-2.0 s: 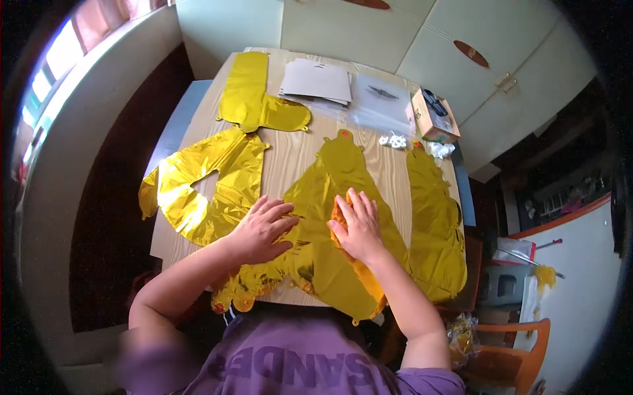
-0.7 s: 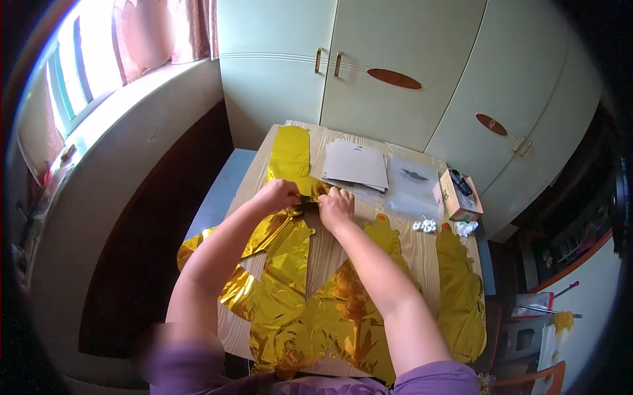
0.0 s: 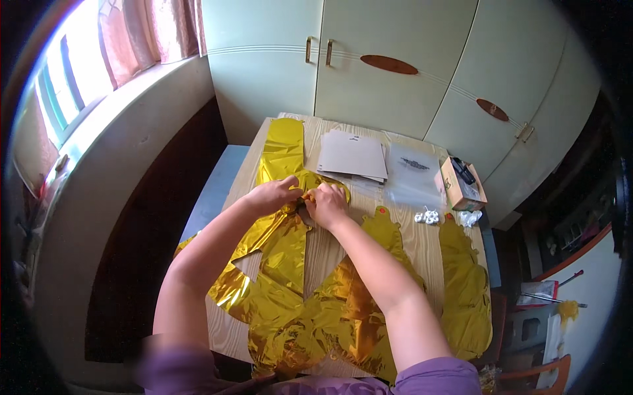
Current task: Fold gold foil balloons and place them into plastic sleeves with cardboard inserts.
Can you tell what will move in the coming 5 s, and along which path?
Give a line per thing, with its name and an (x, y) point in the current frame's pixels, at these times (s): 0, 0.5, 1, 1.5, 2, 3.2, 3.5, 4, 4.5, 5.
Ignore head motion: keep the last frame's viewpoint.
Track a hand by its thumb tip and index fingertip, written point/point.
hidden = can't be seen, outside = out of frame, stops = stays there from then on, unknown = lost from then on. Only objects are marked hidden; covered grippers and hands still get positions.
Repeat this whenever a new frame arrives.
L-shaped gold foil balloon: (287, 168) (288, 167) (287, 163) (289, 165) (256, 137) (437, 329) (444, 343) (392, 331) (390, 336) (398, 336)
left hand: (290, 201)/(299, 194) (288, 206)/(298, 195) (292, 194)/(286, 187) (289, 179)/(290, 177) (234, 134)/(235, 134) (375, 307)/(387, 276) (390, 229)/(396, 227) (349, 292)/(360, 279) (355, 330)/(365, 315) (348, 328)/(363, 317)
right hand: (312, 202)/(311, 194) (300, 193)/(305, 190) (308, 191)/(309, 186) (287, 214)/(300, 205) (292, 214)/(301, 199) (497, 310)/(497, 294) (473, 385)/(476, 378) (390, 367)/(389, 358) (386, 371)/(386, 362) (410, 374)/(393, 379)

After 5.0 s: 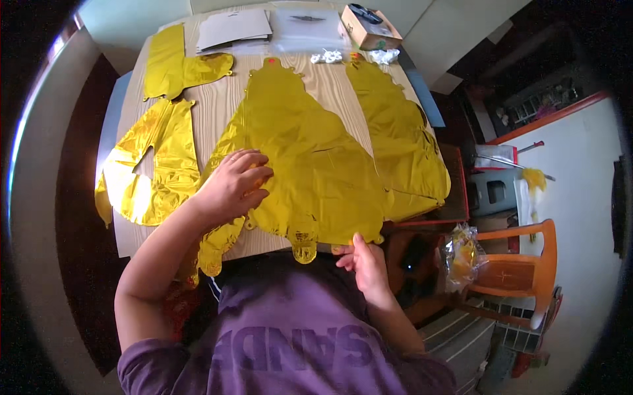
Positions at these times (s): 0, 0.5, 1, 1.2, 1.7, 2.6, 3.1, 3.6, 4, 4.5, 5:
L-shaped gold foil balloon: (302, 173) (309, 165) (315, 164) (319, 164) (323, 163) (291, 164) (290, 159) (293, 156) (304, 166) (293, 168) (264, 159)
large A-shaped gold foil balloon: (252, 138) (252, 138) (252, 138) (252, 138) (252, 138) (252, 138) (252, 138) (252, 138) (252, 138) (292, 139) (284, 134)
left hand: (261, 191)/(270, 171) (271, 193)/(276, 169) (268, 204)/(277, 176) (265, 202)/(275, 175) (281, 202)/(292, 178) (271, 214)/(292, 177) (276, 213)/(292, 179) (301, 195)/(318, 173) (296, 195)/(317, 168) (280, 170)/(284, 148) (286, 174)/(287, 151)
right hand: (357, 233)/(341, 245) (357, 218)/(353, 221) (353, 222)/(350, 223) (352, 223)/(349, 222) (354, 221)/(352, 225) (333, 207)/(332, 192) (317, 211)/(315, 186) (315, 221)/(314, 186) (312, 232)/(313, 184) (317, 184)/(317, 151) (327, 117)/(333, 115)

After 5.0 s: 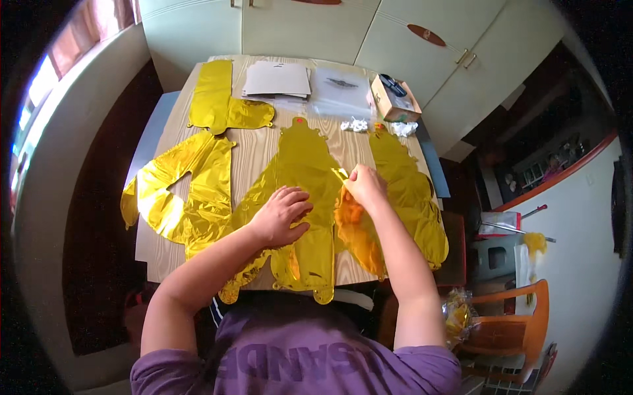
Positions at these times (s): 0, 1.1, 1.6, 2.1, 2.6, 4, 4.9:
large A-shaped gold foil balloon: (309, 190) (301, 182) (296, 188) (295, 200) (318, 201) (308, 210) (306, 205)
left hand: (306, 225)/(310, 206) (307, 203)/(313, 188) (263, 226)/(267, 201) (284, 223)/(284, 190) (314, 243)/(313, 198) (305, 232)/(313, 199) (327, 171)/(333, 161)
right hand: (347, 181)/(353, 179) (327, 201)/(325, 182) (327, 201)/(327, 175) (329, 202)/(327, 176) (375, 230)/(385, 237) (332, 220)/(335, 200) (321, 232)/(328, 201)

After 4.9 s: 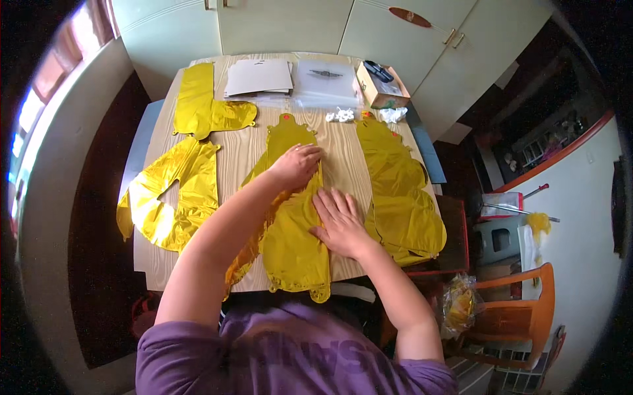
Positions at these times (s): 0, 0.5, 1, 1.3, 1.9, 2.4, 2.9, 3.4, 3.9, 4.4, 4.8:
large A-shaped gold foil balloon: (295, 202) (290, 207) (277, 215) (288, 212) (294, 208) (311, 208) (317, 205) (325, 205) (326, 207) stops
left hand: (315, 166)/(321, 155) (263, 182)/(261, 160) (223, 265)/(202, 234) (250, 254)/(251, 223) (260, 220)/(245, 187) (283, 227)/(292, 196) (282, 224)/(284, 196) (303, 208)/(304, 185) (311, 237)/(313, 178) (300, 194)/(304, 181) (306, 192)/(305, 173)
right hand: (312, 229)/(318, 197) (316, 229)/(319, 197) (303, 260)/(298, 233) (305, 260)/(297, 239) (324, 223)/(320, 211) (306, 220)/(311, 195) (337, 209)/(338, 190) (338, 221)/(338, 201) (341, 220)/(340, 203) (300, 274)/(300, 251) (325, 259)/(329, 257)

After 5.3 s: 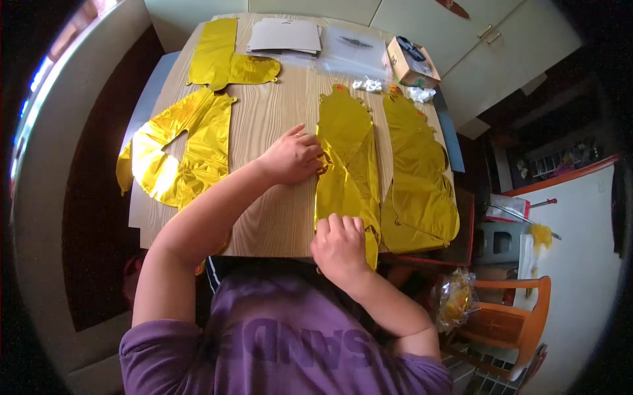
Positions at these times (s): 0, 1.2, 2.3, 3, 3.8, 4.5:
large A-shaped gold foil balloon: (347, 176) (344, 180) (326, 178) (327, 175) stops
left hand: (318, 165)/(319, 155) (318, 197)/(319, 156) (303, 196)/(309, 156) (307, 197)/(312, 156) (305, 154)/(310, 123) (320, 185)/(311, 142)
right hand: (320, 235)/(324, 234) (363, 199)/(366, 188) (352, 208)/(347, 181) (333, 212)/(328, 194) (295, 241)/(296, 219) (349, 196)/(354, 166)

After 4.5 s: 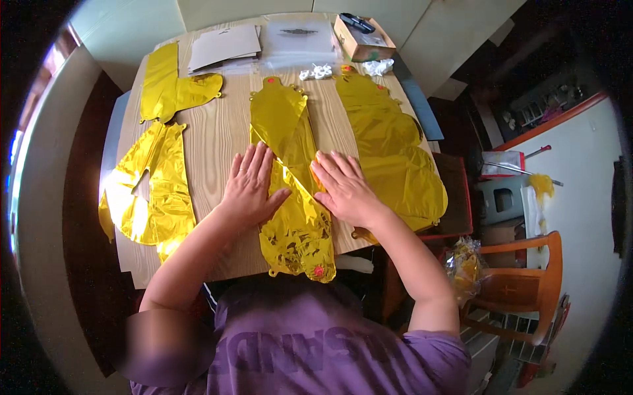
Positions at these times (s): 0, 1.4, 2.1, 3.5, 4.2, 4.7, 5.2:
left hand: (286, 190)/(267, 148) (310, 137)/(311, 109) (275, 143)/(270, 113) (313, 138)/(318, 119) (319, 143)/(316, 114) (318, 144)/(316, 115) (319, 137)/(317, 109)
right hand: (319, 194)/(316, 162) (313, 210)/(302, 174) (304, 153)/(307, 125) (306, 178)/(314, 150) (327, 249)/(324, 208) (330, 242)/(324, 214) (333, 257)/(325, 224)

